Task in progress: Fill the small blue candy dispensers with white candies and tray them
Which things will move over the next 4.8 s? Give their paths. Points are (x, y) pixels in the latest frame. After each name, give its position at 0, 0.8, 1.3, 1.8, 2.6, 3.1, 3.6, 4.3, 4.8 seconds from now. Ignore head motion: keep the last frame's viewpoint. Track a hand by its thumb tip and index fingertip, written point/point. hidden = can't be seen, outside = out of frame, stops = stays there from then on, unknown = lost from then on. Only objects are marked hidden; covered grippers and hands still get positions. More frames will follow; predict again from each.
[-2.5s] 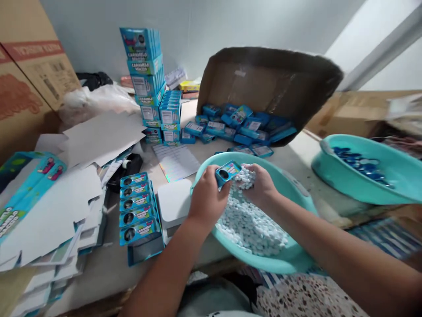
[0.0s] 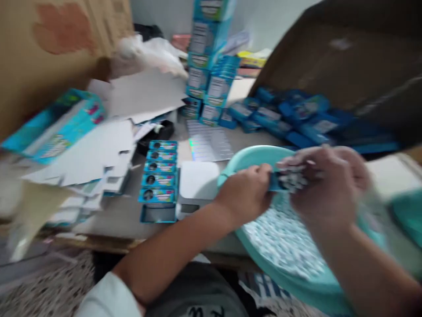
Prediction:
small blue candy dispenser: (277, 181) (280, 191) (280, 190) (280, 190) (275, 178) (279, 177) (278, 175) (282, 181) (283, 183)
handful of white candies: (292, 178) (302, 178) (310, 176) (305, 169) hidden hidden hidden hidden hidden
left hand: (272, 191)/(270, 179) (270, 197)/(277, 184) (271, 195)/(273, 185) (274, 195)/(279, 182) (275, 184)/(273, 169) (271, 187)/(269, 172) (271, 185)/(269, 171) (274, 190)/(277, 178) (274, 190)/(288, 180)
right hand: (323, 147)/(321, 169) (360, 137)/(323, 167) (399, 141)/(329, 160) outside/(339, 148) (286, 165)/(287, 171) unknown

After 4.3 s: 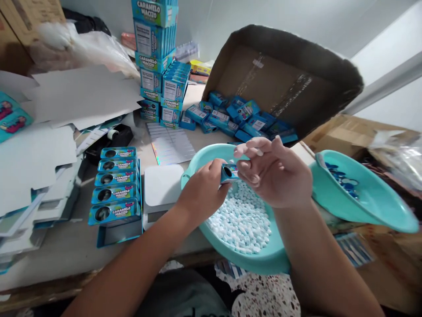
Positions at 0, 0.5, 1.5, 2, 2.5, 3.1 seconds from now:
small blue candy dispenser: (229, 173) (230, 175) (223, 169) (223, 166) (224, 168) (232, 180)
left hand: (225, 183)/(225, 171) (225, 182)/(233, 172) (224, 177)/(215, 161) (224, 175)/(215, 159) (225, 177)/(217, 160) (224, 190)/(226, 176)
right hand: (268, 135)/(242, 150) (275, 134)/(221, 144) unknown

